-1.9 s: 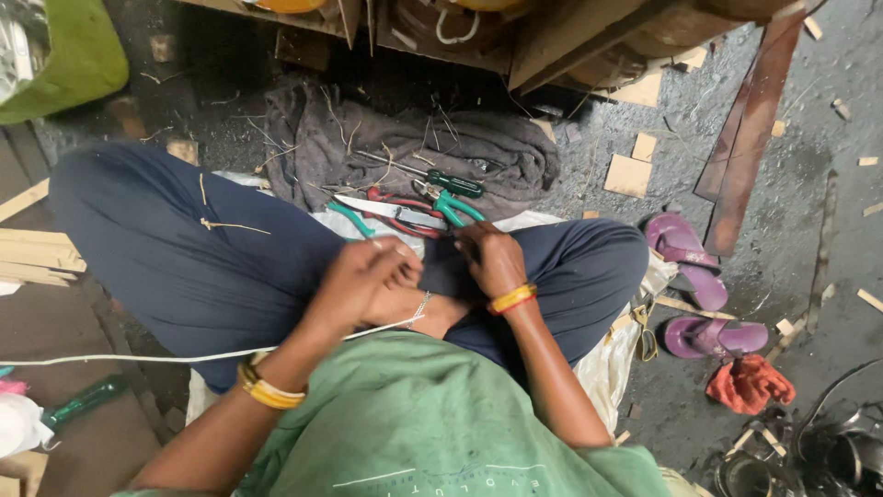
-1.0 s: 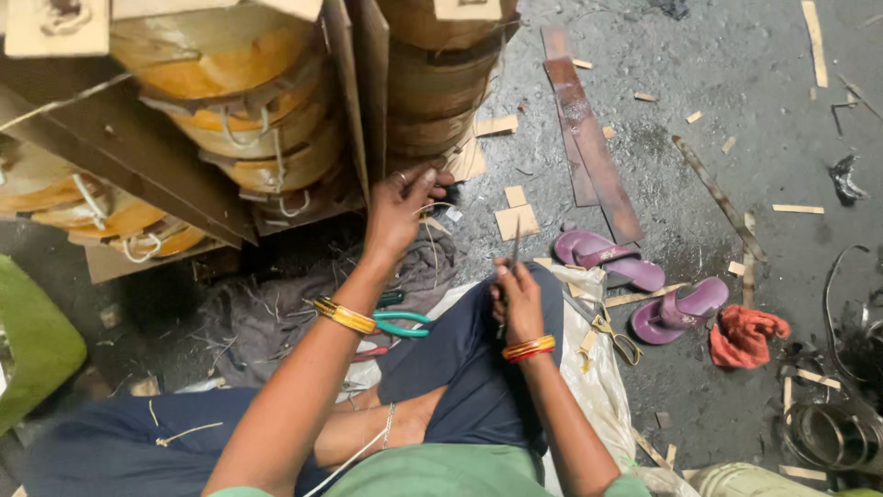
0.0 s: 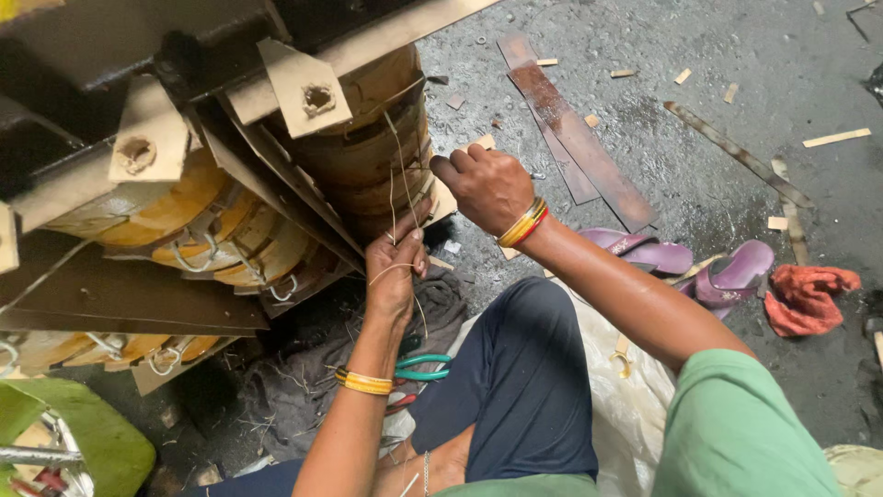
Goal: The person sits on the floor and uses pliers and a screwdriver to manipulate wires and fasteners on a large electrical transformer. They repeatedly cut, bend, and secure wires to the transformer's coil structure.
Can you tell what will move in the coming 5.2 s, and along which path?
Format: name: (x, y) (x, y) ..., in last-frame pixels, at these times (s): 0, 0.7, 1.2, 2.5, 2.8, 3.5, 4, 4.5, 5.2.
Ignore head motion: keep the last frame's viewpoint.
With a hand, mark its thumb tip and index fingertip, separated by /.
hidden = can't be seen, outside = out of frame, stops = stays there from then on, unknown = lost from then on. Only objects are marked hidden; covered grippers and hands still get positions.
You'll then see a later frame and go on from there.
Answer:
steel knife: (426, 166) (456, 174) (453, 213) (474, 253) (386, 275) (357, 282) (341, 298) (410, 347) (404, 412)
thin stripped lead wire: (415, 290) (418, 278) (420, 286) (420, 287) (412, 292) (402, 286) (396, 302) (402, 303) hidden
long paper-covered lead wire: (402, 163) (399, 173) (399, 180) (414, 208) (414, 208) (414, 208) (414, 208) hidden hidden
left hand: (423, 232)/(427, 209) (420, 236)/(429, 238) (422, 252)/(432, 258) (405, 331)/(398, 315) (401, 278)/(394, 250) (403, 310)/(407, 290) (403, 341)/(414, 337) (419, 362)/(430, 363) (396, 374)/(411, 387)
right hand: (453, 190)/(441, 179) (468, 187)/(464, 177) (468, 236)/(462, 223) (493, 260)/(500, 263) (435, 266)/(431, 264) (426, 262)/(414, 257) (412, 288)/(405, 285) (471, 330)/(483, 331) (432, 389)/(441, 384)

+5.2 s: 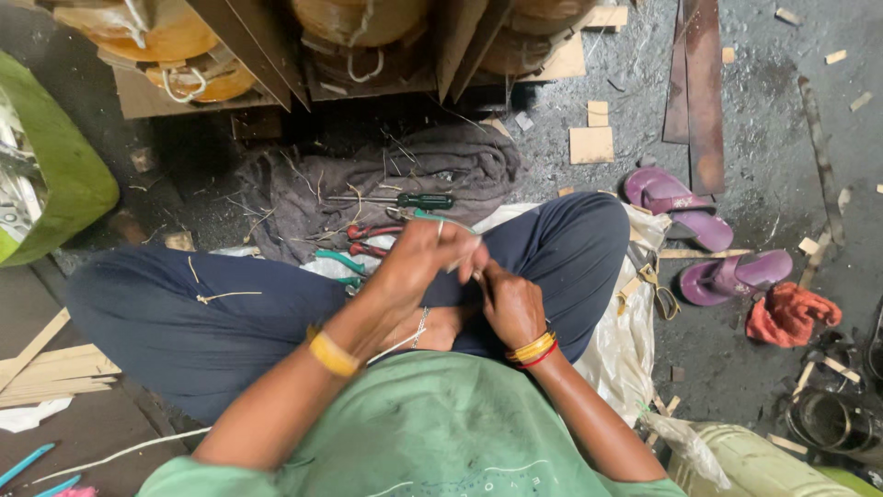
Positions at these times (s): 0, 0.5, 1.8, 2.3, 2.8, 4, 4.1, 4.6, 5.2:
teal-handled pliers: (418, 215) (413, 226) (385, 264) (388, 271) (369, 295) (448, 253) stops
steel knife: (483, 283) hidden hidden hidden hidden (429, 295) stops
long white insulating sleeve: (193, 433) (389, 369) (283, 320) (246, 315) (208, 337) hidden hidden hidden hidden
short white sleeve piece: hidden hidden hidden hidden hidden (490, 226) (501, 218) (562, 177) (574, 187)
thin stripped lead wire: hidden hidden hidden hidden hidden (548, 166) (548, 166) (537, 172) (544, 191)
long paper-covered lead wire: hidden hidden hidden hidden hidden hidden hidden (677, 60) (733, 32)
left hand: (479, 242)/(485, 262) (380, 372)/(374, 358) (359, 252)/(374, 225) (340, 244)/(354, 215) (332, 234)/(345, 204) (489, 148)/(499, 148) (563, 124)/(551, 117) (570, 93)/(565, 104) (604, 141)/(606, 129)
right hand: (477, 273)/(485, 272) (422, 243)/(428, 222) (396, 277)/(395, 260) (400, 279)/(393, 271) (370, 312)/(373, 289) (476, 225)/(476, 214) (456, 239)/(458, 226) (566, 182)/(556, 172) (577, 176)/(583, 159)

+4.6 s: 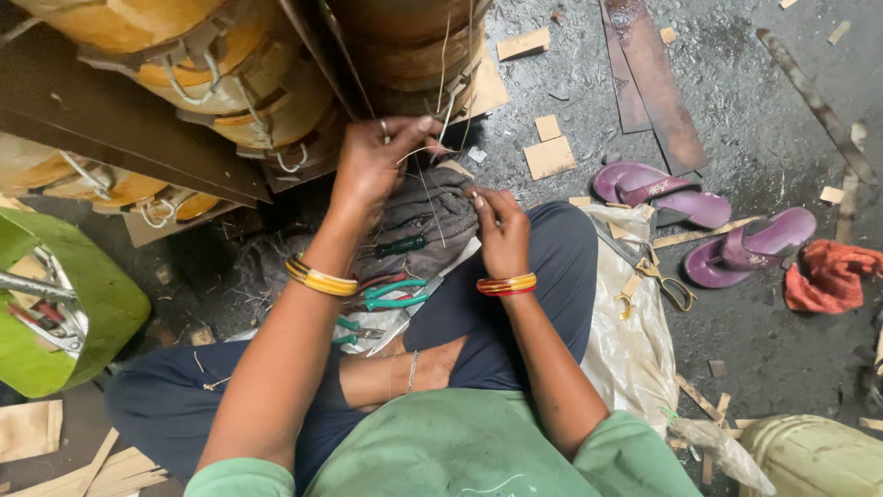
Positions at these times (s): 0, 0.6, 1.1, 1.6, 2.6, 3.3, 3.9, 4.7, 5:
short white sleeve piece: (476, 197) (460, 211) (459, 206) (454, 191) (446, 151) (446, 152) (452, 105) (448, 99) (447, 91)
thin stripped lead wire: (429, 204) (432, 222) (431, 223) (427, 219) (418, 220) (408, 220) stops
long paper-covered lead wire: (459, 83) (486, 44) (479, 34) (469, 13) (455, 20) stops
left hand: (424, 128)/(432, 136) (467, 162)/(471, 150) (468, 159)/(471, 145) (461, 133)/(463, 135) (438, 97)/(438, 110) (440, 74)/(450, 72) (428, 84)/(433, 76) (445, 69)/(446, 69) (441, 55)/(436, 45)
right hand: (480, 202)/(470, 194) (460, 200)/(462, 183) (459, 187)/(460, 173) (458, 169)/(465, 156) (451, 127)/(462, 117) (453, 126)/(463, 117) (462, 71)/(474, 64) (451, 107)/(442, 109) (452, 120)/(446, 121)

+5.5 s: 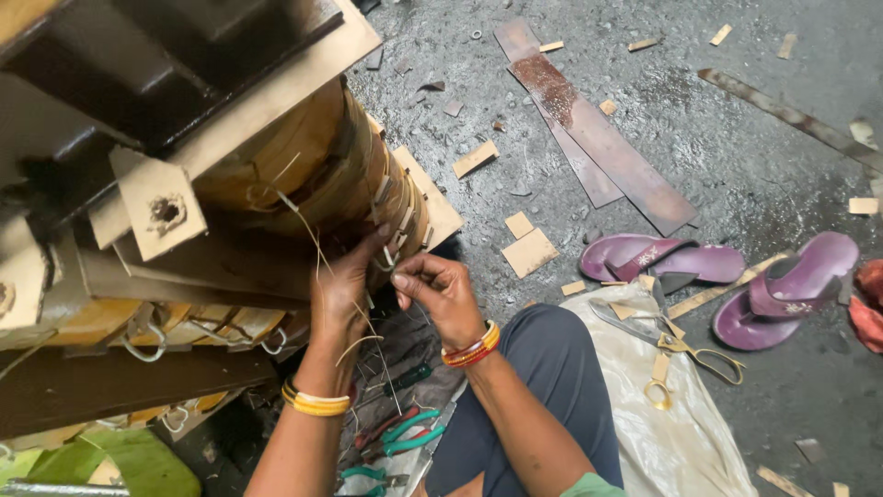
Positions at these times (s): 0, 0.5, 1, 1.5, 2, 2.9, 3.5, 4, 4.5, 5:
short white sleeve piece: (388, 257) (374, 300) (375, 300) (407, 306) (432, 311) (440, 416) (436, 402) (417, 365) (390, 322) (375, 313)
thin stripped lead wire: (386, 373) (390, 372) (391, 380) (395, 367) (399, 357) (404, 358) (404, 355) (386, 325) (376, 302) (396, 336)
left hand: (381, 234)/(379, 230) (383, 234)/(387, 237) (378, 226)/(382, 220) (372, 291)/(358, 261) (352, 307)/(362, 303) (364, 292)/(376, 292) (363, 296)/(375, 293) (363, 299)/(374, 295) (366, 302)/(376, 303) (350, 292)/(355, 305)
right hand: (395, 278)/(395, 282) (397, 276)/(395, 278) (398, 280)/(395, 280) (373, 312)/(370, 309) (421, 285)/(418, 277) (428, 397)/(425, 388) (418, 376)/(417, 363) (403, 342)/(406, 332) (374, 299)/(375, 284) (385, 325)/(381, 322)

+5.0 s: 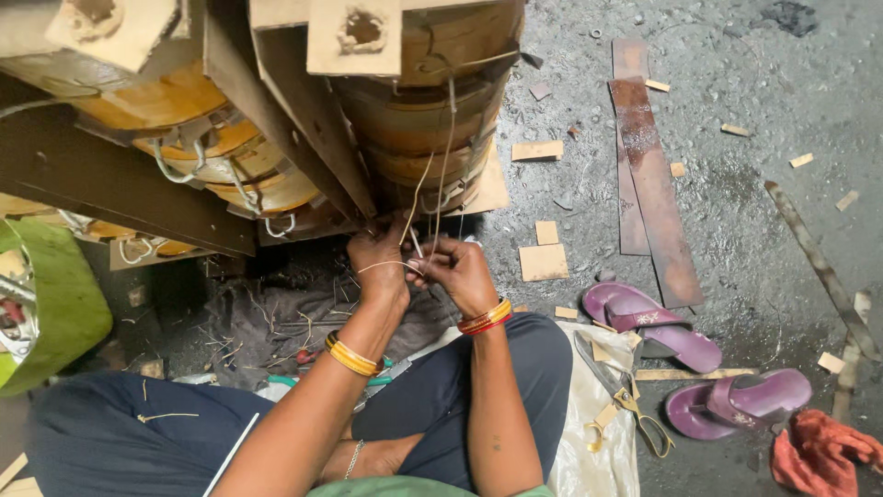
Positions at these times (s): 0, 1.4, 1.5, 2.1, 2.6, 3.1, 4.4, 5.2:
thin stripped lead wire: (425, 276) (442, 301) (442, 303) (451, 294) (444, 302) (451, 237) (449, 202) (442, 216)
long paper-covered lead wire: (444, 173) (444, 173) (444, 173) (444, 173) (354, 194) (402, 189) (390, 195) (390, 195)
cardboard tab with hole: (355, 34) (355, 34) (355, 34) (355, 34) (382, 123) hidden hidden hidden
left hand: (405, 213)/(401, 227) (402, 216)/(408, 219) (393, 227)/(408, 224) (425, 212)/(437, 196) (418, 236)/(448, 210) (415, 219)/(425, 205) (437, 171)/(441, 191) (436, 175)/(438, 171)
right hand: (418, 261)/(414, 255) (421, 262)/(412, 272) (422, 262)/(413, 270) (501, 225)/(490, 218) (483, 171)/(479, 154) (478, 174)/(474, 165) (470, 175)/(459, 168) (467, 176)/(479, 155)

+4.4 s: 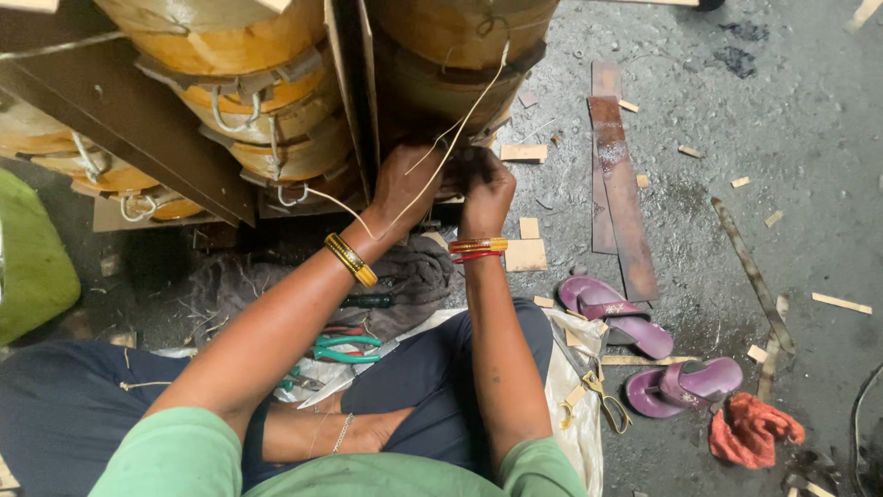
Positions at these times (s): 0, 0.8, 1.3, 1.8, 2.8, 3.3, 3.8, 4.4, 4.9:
thin stripped lead wire: (448, 186) (442, 199) (450, 190) (441, 192) (436, 193) (453, 163) (447, 169) (449, 171) (475, 203)
left hand: (443, 157)/(444, 176) (438, 163)/(439, 160) (435, 166)/(435, 158) (432, 166)/(431, 157) (435, 154)/(444, 146) (440, 165)/(443, 148) (436, 161)/(438, 154) (434, 172)/(439, 156) (432, 171)/(431, 161)
right hand: (468, 164)/(459, 157) (468, 164)/(481, 144) (471, 158)/(478, 148) (469, 161)/(477, 149) (469, 160)/(463, 163) (461, 166)/(468, 151) (462, 168)/(448, 157) (467, 172)/(466, 161) (459, 172)/(466, 155)

